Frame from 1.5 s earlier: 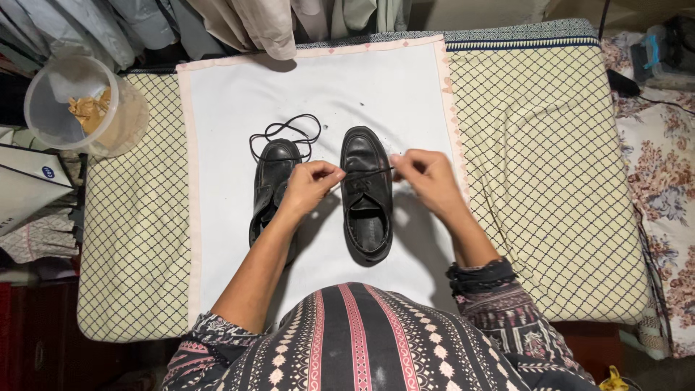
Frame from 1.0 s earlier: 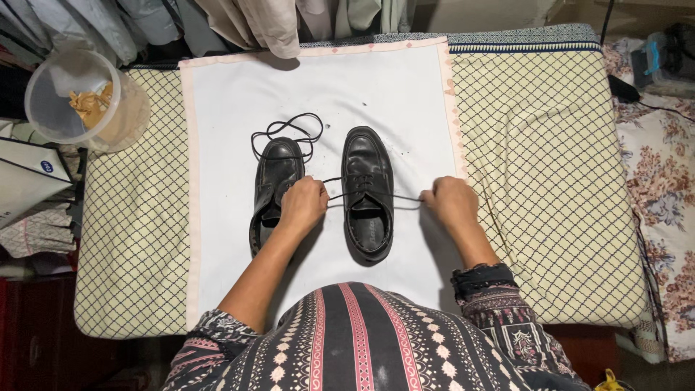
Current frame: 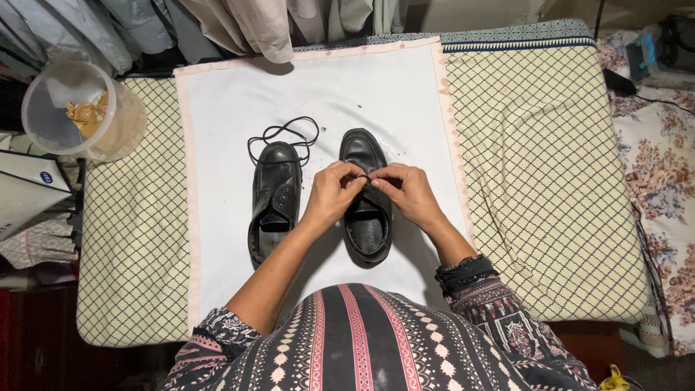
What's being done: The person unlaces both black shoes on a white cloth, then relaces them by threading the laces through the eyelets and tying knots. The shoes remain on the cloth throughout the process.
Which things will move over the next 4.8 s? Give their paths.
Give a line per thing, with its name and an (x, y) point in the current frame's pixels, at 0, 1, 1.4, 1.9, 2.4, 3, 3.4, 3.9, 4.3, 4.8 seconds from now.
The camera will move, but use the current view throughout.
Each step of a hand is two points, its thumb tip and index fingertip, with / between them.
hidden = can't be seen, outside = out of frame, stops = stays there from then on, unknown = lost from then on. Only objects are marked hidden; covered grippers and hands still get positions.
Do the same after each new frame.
black shoelace: (366, 178) (359, 189) (358, 190) (366, 168) (363, 181) (361, 185) (364, 186) stops
left hand: (363, 180)/(361, 176) (350, 203)/(345, 189) (350, 193)/(344, 196) (367, 146)/(362, 132) (363, 197)/(360, 178) (357, 193)/(356, 185) (356, 190)/(354, 188) (359, 190)/(360, 196) stops
right hand: (374, 182)/(372, 176) (367, 182)/(367, 179) (362, 187)/(358, 184) (359, 191)/(356, 194) (365, 184)/(364, 183) (364, 185)/(370, 178) (369, 194)/(375, 178) (365, 196)/(371, 193) (371, 192)/(376, 183) (367, 198)/(377, 193)

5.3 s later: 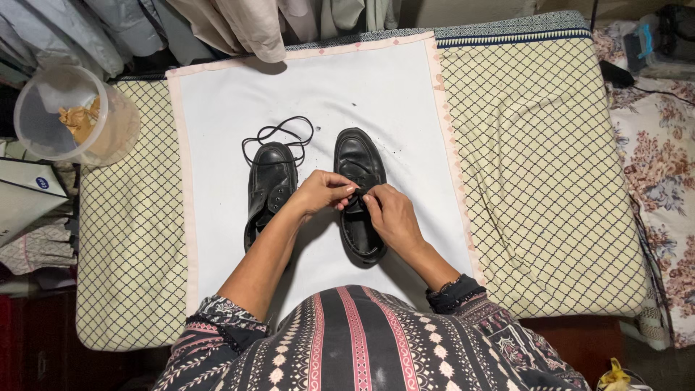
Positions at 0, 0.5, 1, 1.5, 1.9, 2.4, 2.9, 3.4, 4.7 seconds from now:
black leather shoe: (359, 198) (360, 195) (361, 199) (357, 202) (331, 211) (260, 218) stops
black leather shoe: (269, 203) (269, 203) (269, 203) (269, 203) (269, 203) (256, 209) (199, 230) stops
black shoelace: (361, 190) (360, 191) (357, 196) (345, 195) stops
black shoelace: (278, 139) (278, 139) (278, 139) (278, 139) (278, 139) (290, 134) (291, 135) (298, 155) (340, 162)
left hand: (352, 188)/(355, 190) (358, 174)/(357, 169) (357, 177)/(357, 173) (343, 219)/(336, 193) (324, 220)/(327, 204) (253, 211)/(250, 197) (247, 182)/(257, 183) (229, 144)/(235, 148) (287, 205)/(293, 209)
right hand: (366, 196)/(371, 198) (366, 212)/(370, 214) (359, 220)/(364, 219) (374, 215)/(374, 196) (371, 218)/(370, 197) (274, 168)/(275, 157) (246, 179)/(245, 172) (310, 206)/(317, 203) (294, 178)/(287, 178)

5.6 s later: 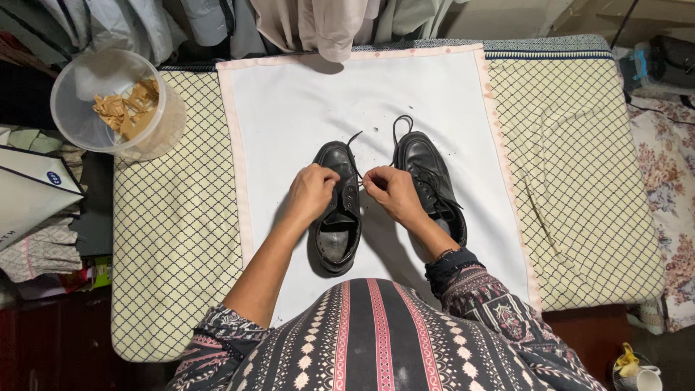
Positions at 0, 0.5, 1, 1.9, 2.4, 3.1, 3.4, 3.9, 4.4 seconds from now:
black shoelace: (381, 164) (379, 170) (377, 172) (361, 181) (363, 175) (364, 177) (365, 180) (363, 179) (357, 184)
left hand: (334, 178)/(337, 176) (345, 201)/(344, 188) (344, 193)/(344, 187) (324, 182)/(320, 184) (342, 185)/(334, 185) (324, 207)/(323, 192) (321, 208)/(321, 195) (315, 199)/(317, 197) (302, 178)/(308, 176)
right hand: (366, 182)/(367, 180) (361, 187)/(363, 186) (355, 192)/(356, 186) (352, 217)/(360, 205) (347, 192)/(342, 185) (336, 210)/(338, 206) (330, 209)/(335, 204) (329, 210)/(333, 202) (373, 196)/(371, 196)

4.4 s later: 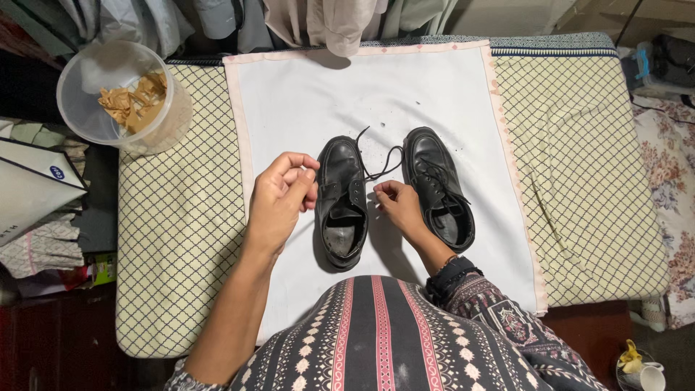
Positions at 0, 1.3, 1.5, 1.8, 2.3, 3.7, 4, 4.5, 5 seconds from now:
black shoelace: (367, 177) (354, 143) (353, 146) (324, 149) (326, 167) (330, 169) (330, 171) stops
left hand: (312, 169)/(318, 168) (312, 158)/(311, 154) (300, 172)/(298, 168) (300, 165)/(300, 167) (313, 168)/(315, 166) (336, 186)/(331, 186) stops
right hand: (378, 191)/(376, 191) (394, 132)/(390, 128) (409, 126)/(407, 122) (370, 156)/(373, 136) (333, 183)/(334, 180) (359, 185)/(349, 182) (360, 185)/(348, 182) (347, 188)/(348, 181) (350, 185)/(344, 181)

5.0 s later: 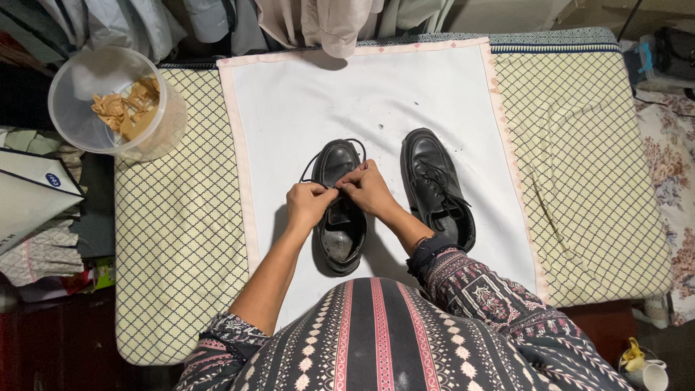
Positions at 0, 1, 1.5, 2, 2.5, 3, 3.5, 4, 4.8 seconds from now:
black shoelace: (330, 177) (324, 172) (325, 178) (324, 177) (348, 140) (345, 172) (347, 183) (347, 182) (358, 180)
left hand: (335, 191)/(328, 193) (319, 169)/(318, 172) (339, 192)/(328, 188) (338, 197)/(326, 185) (335, 125)/(333, 133) (339, 178)/(333, 169) (325, 178)/(319, 159) (340, 187)/(340, 186) (358, 194)/(353, 194)
right hand: (346, 188)/(340, 184) (345, 194)/(348, 186) (345, 191)/(343, 187) (336, 197)/(340, 190) (341, 193)/(346, 189) (358, 183)/(362, 183) (353, 191)/(354, 188) (351, 197)/(362, 183) (371, 200)/(367, 201)

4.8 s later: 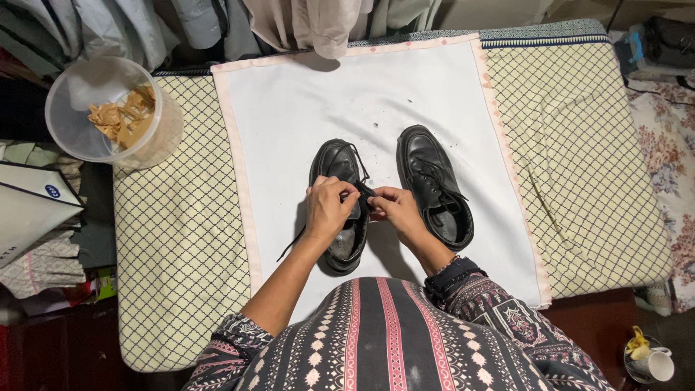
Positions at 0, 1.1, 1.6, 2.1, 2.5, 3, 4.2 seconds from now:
black shoelace: (357, 180) (364, 183) (364, 192) (347, 179) (344, 179) stops
left hand: (358, 194)/(353, 195) (348, 208)/(335, 176) (351, 202)/(330, 171) (346, 188)/(346, 179) (341, 183)/(338, 180) (327, 188)/(325, 184) (330, 192)/(324, 194)
right hand: (371, 199)/(367, 200) (402, 154)/(396, 159) (399, 144)/(401, 143) (353, 184)/(357, 172) (344, 181)/(349, 166) (339, 232)/(340, 219) (334, 252)/(331, 228)

